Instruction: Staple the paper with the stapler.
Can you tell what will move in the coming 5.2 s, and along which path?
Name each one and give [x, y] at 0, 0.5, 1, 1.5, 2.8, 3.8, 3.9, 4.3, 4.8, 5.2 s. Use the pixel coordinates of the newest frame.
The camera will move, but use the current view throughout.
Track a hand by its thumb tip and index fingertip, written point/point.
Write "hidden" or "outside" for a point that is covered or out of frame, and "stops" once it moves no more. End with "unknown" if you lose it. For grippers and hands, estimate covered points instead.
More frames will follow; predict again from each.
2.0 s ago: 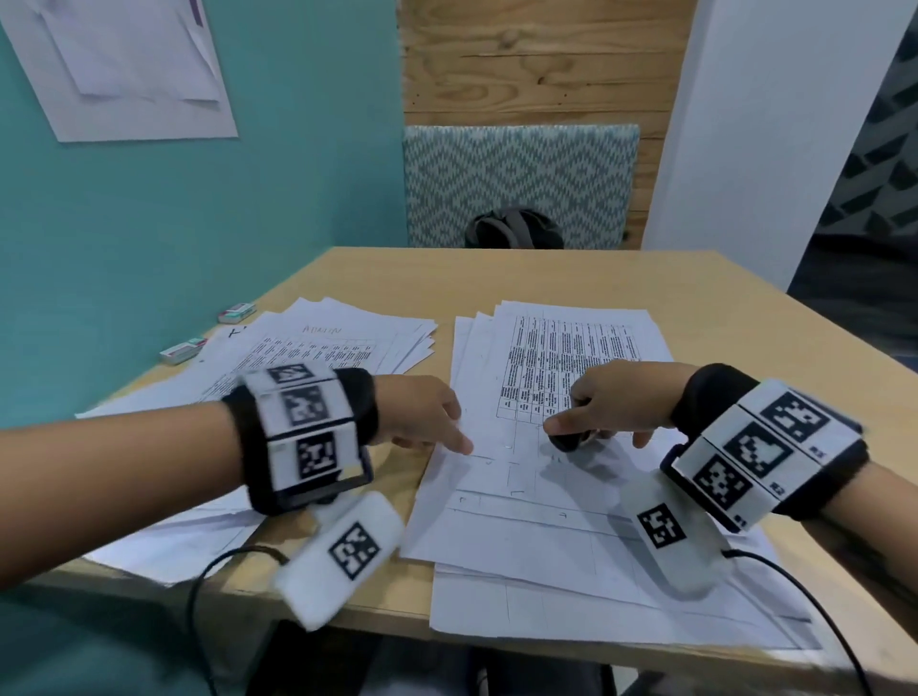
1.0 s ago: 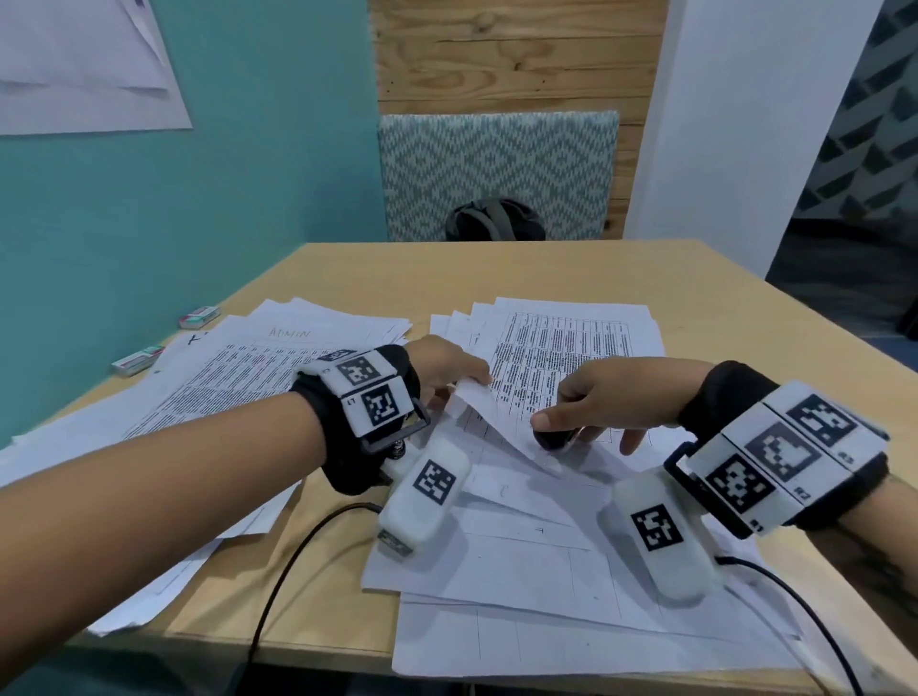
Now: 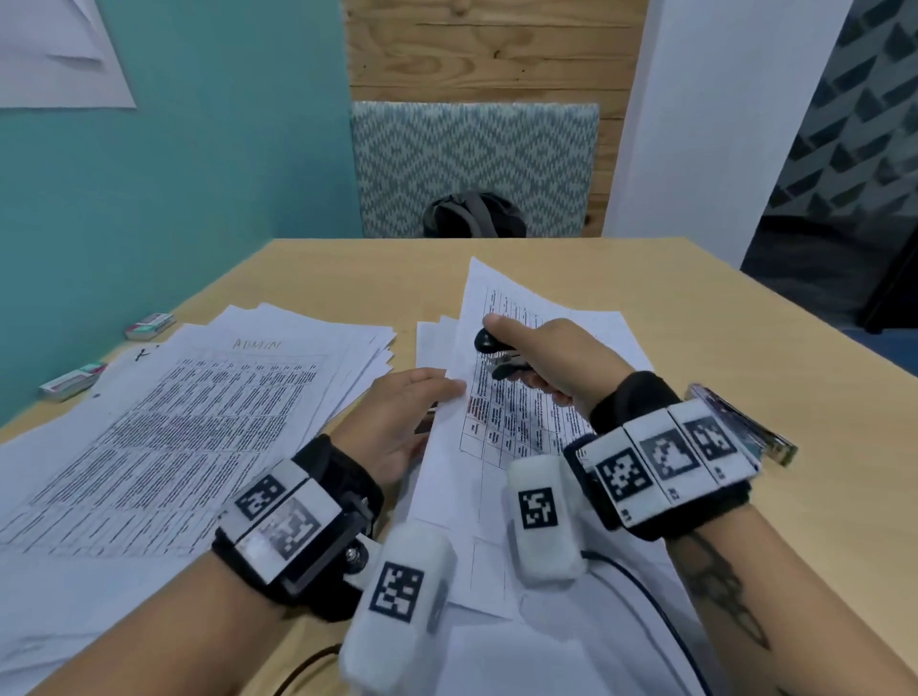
small black staple remover: [499, 353] [482, 378] [489, 383] [492, 383] [486, 383] [480, 378] [482, 374] [517, 362] [502, 367] [510, 383]
stapled printed sheets with a table: [531, 423] [527, 437] [531, 441] [528, 441] [525, 446] [521, 433] [521, 433] [531, 429] [523, 433] [526, 440]
left hand: [469, 387]/[469, 386] [465, 383]/[474, 392] [470, 383]/[486, 391] [472, 383]/[487, 391] [467, 385]/[472, 393] [461, 389]/[466, 398] [459, 386]/[457, 398] [469, 391]/[448, 401] [463, 434]/[458, 423] [437, 362]/[434, 365]
right hand: [484, 315]/[494, 363] [452, 343]/[497, 396] [458, 351]/[492, 403] [464, 356]/[492, 391] [452, 345]/[469, 390] [449, 356]/[488, 376] [455, 352]/[491, 372] [490, 327]/[517, 362] [480, 331]/[487, 374] [483, 346]/[497, 390]

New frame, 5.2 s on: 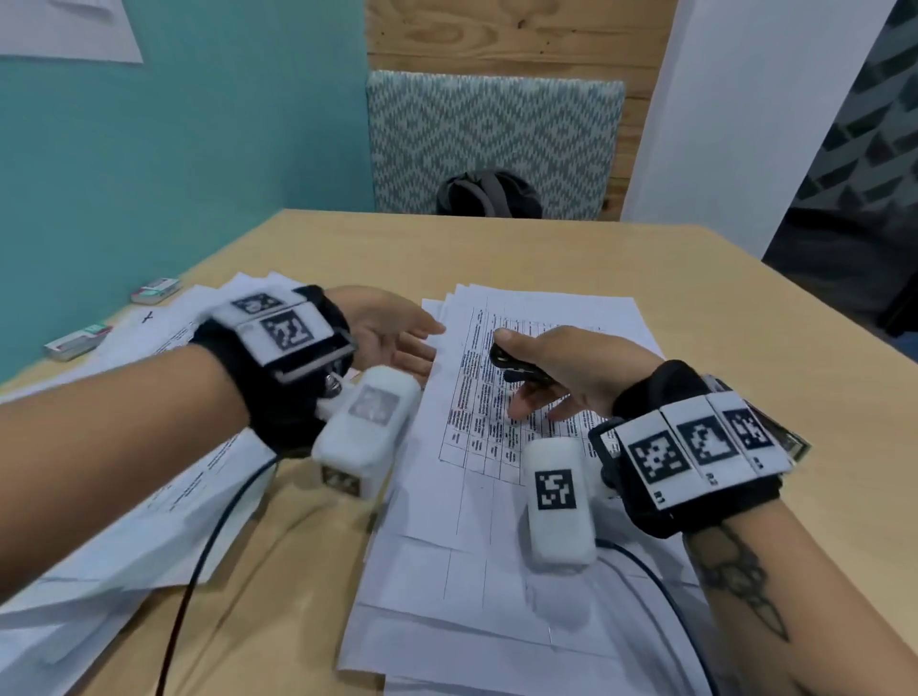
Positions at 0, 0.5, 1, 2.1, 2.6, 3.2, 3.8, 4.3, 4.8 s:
small black staple remover: [515, 364] [531, 324] [471, 315] [472, 328] [477, 330] [474, 332] [465, 337] [469, 333] [588, 345]
stapled printed sheets with a table: [528, 423] [530, 408] [512, 415] [519, 433] [522, 435] [525, 435] [524, 441] [525, 440] [537, 439]
left hand: [442, 339]/[438, 342] [470, 345]/[465, 343] [455, 325]/[459, 339] [452, 325]/[459, 336] [451, 327]/[460, 336] [464, 347]/[469, 350] [474, 347]/[469, 356] [470, 347]/[464, 355] [465, 346]/[457, 355]
right hand: [489, 325]/[502, 371] [512, 286]/[525, 329] [444, 287]/[464, 322] [442, 299]/[463, 333] [454, 308]/[474, 321] [446, 313]/[465, 328] [444, 322]/[488, 325] [447, 318]/[489, 324] [557, 338]/[605, 361]

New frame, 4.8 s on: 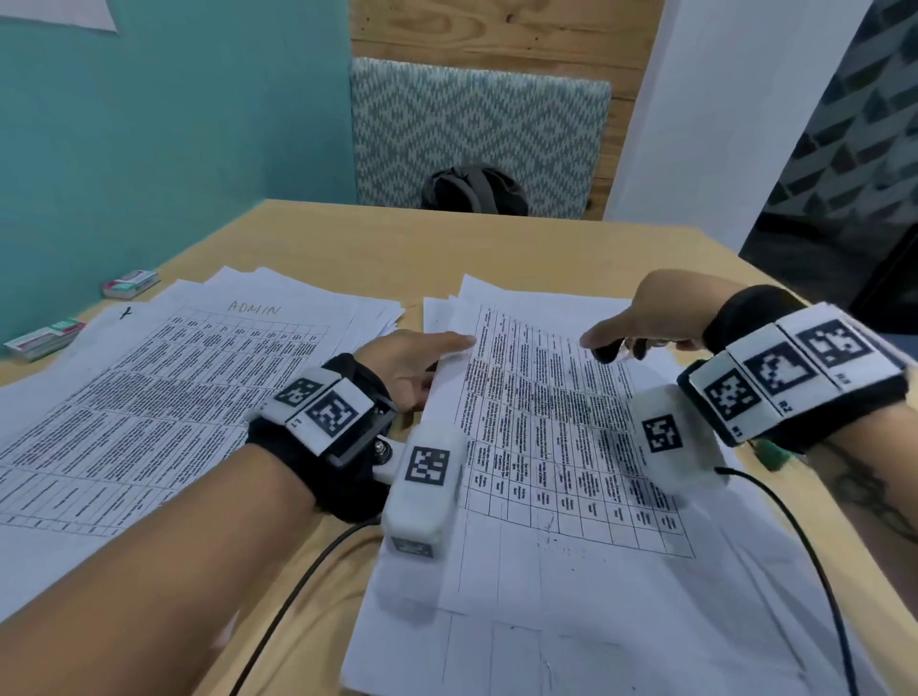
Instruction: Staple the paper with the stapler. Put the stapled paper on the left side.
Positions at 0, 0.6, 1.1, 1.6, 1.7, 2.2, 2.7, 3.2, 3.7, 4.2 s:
small black staple remover: [608, 349] [785, 438] [787, 452] [748, 573] [710, 589] [671, 588] [639, 397] [554, 371] [526, 350] [519, 381]
stapled printed sheets with a table: [552, 445] [495, 393] [318, 222] [140, 461] [136, 435] stops
stapled printed sheets with a table: hidden [568, 464] [568, 464] [568, 464] [568, 464] [568, 464] [568, 464] [576, 461] [559, 443] [557, 446]
left hand: [477, 348]/[467, 357] [473, 271]/[469, 212] [210, 76]/[200, 12] [40, 531]/[61, 363] [45, 627]/[162, 440] [279, 629]/[295, 516] [457, 456]/[439, 440] [463, 471]/[468, 450] [481, 400]/[469, 389] [487, 393]/[467, 371]
right hand: [576, 341]/[624, 365] [734, 401]/[838, 455] [753, 411]/[781, 478] [806, 650]/[699, 560] [719, 660]/[675, 576] [625, 609]/[660, 584] [610, 366]/[624, 408] [525, 331]/[534, 378] [497, 305]/[518, 360] [481, 341]/[497, 393]

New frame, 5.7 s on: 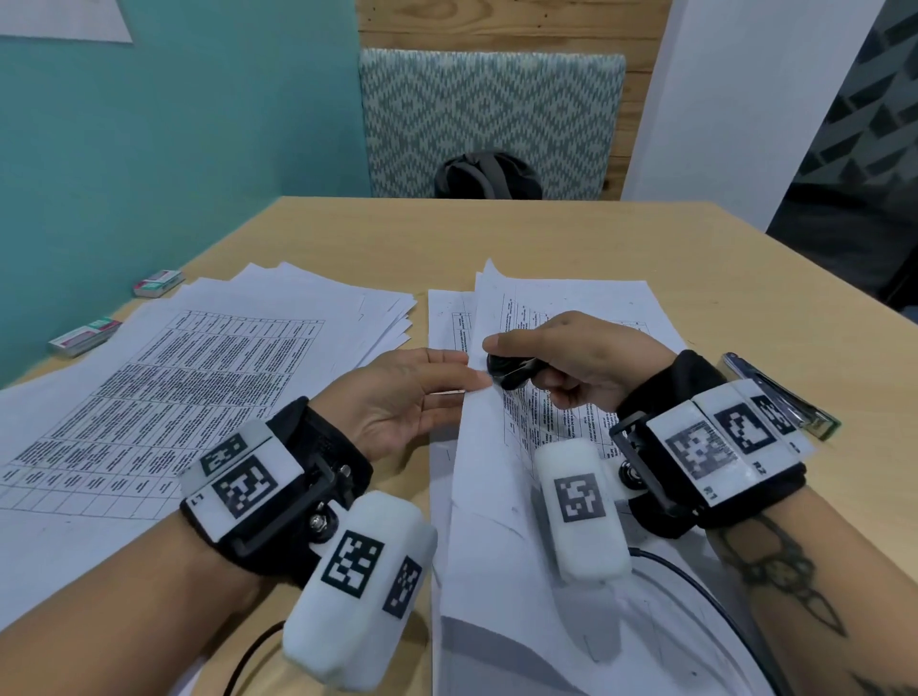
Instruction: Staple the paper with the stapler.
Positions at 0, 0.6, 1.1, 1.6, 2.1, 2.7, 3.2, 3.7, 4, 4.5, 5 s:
small black staple remover: [511, 370] [509, 376] [506, 377] [512, 372] [510, 374] [581, 334] [565, 273] [529, 290] [519, 312] [494, 315] [485, 317]
left hand: [488, 383]/[472, 356] [493, 395]/[480, 360] [491, 399]/[490, 376] [495, 394]/[498, 384] [485, 392]/[486, 383] [484, 398]/[475, 387] [478, 383]/[473, 382] [487, 361]/[483, 352] [478, 368]/[479, 354] [476, 336]/[479, 331] [462, 306]/[474, 320]
right hand: [477, 344]/[489, 372] [468, 348]/[482, 378] [473, 352]/[489, 380] [478, 351]/[493, 379] [483, 350]/[509, 379] [549, 330]/[616, 343] [521, 254]/[572, 283] [497, 261]/[518, 297] [488, 287]/[515, 324] [461, 290]/[500, 328] [455, 292]/[491, 329]

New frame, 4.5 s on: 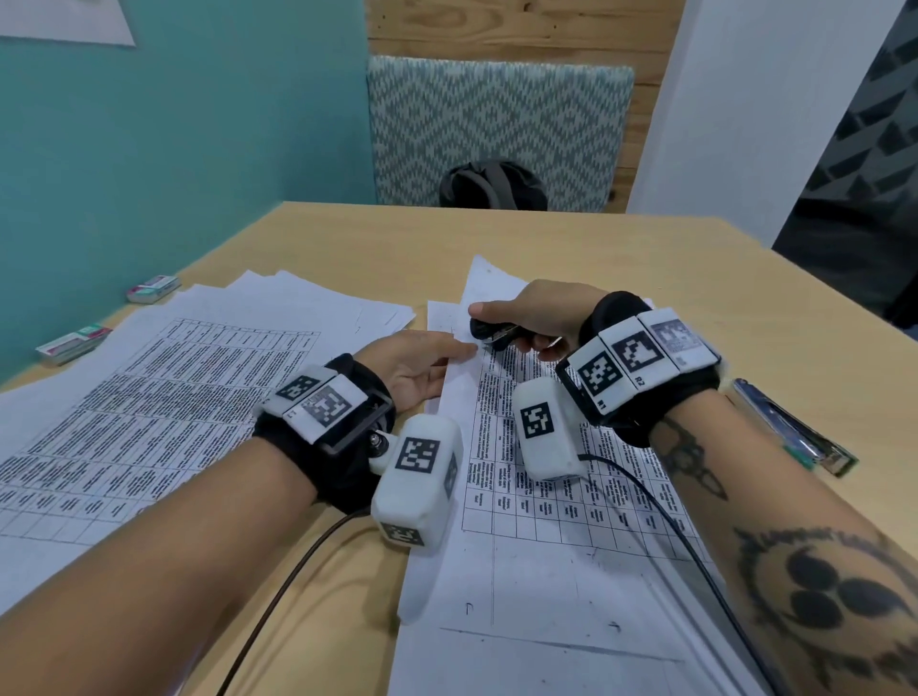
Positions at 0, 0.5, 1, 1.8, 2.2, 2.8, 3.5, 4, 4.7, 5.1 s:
small black staple remover: [495, 332] [485, 334] [483, 334] [487, 335] [486, 333] [494, 326] [489, 322] [476, 312] [517, 274] [538, 301]
left hand: [475, 353]/[478, 349] [462, 322]/[474, 336] [463, 321]/[474, 341] [466, 326]/[477, 341] [468, 325]/[478, 341] [479, 342]/[474, 346] [492, 355]/[484, 346] [494, 333]/[488, 330] [482, 346]/[487, 331] [471, 326]/[479, 325]
right hand: [461, 305]/[500, 345] [454, 308]/[492, 346] [452, 309]/[489, 344] [459, 316]/[492, 335] [464, 317]/[492, 334] [468, 308]/[493, 334] [460, 305]/[489, 328] [444, 292]/[510, 300] [506, 254]/[505, 271] [478, 279]/[507, 305]

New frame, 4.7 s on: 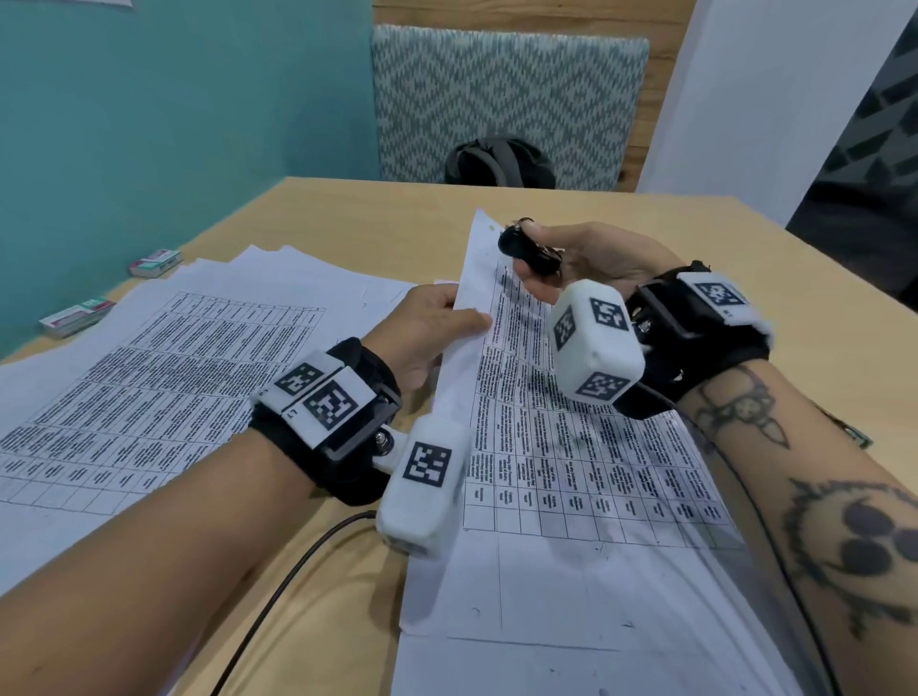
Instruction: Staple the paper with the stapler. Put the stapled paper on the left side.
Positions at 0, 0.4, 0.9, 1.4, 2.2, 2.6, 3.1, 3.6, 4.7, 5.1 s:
small black staple remover: [528, 250] [549, 278] [532, 318] [563, 304] [517, 325] [525, 313] [517, 297] [699, 345] [706, 383] [654, 426]
stapled printed sheets with a table: [574, 442] [575, 446] [564, 435] [564, 438] [566, 450] [570, 453] [574, 457] [600, 473] [92, 252] [132, 423]
left hand: [490, 324]/[496, 309] [480, 303]/[487, 303] [463, 315]/[461, 310] [468, 321]/[471, 320] [474, 323]/[481, 312] [478, 316]/[482, 300] [485, 333]/[489, 306] [493, 382]/[492, 377] outside [77, 419]/[49, 304]
right hand: [518, 229]/[516, 247] [488, 254]/[518, 282] [484, 315]/[476, 319] [527, 294]/[540, 325] [474, 314]/[480, 316] [483, 305]/[485, 312] [478, 288]/[481, 296] [659, 334]/[678, 336] [660, 375]/[681, 376] [607, 420]/[619, 423]

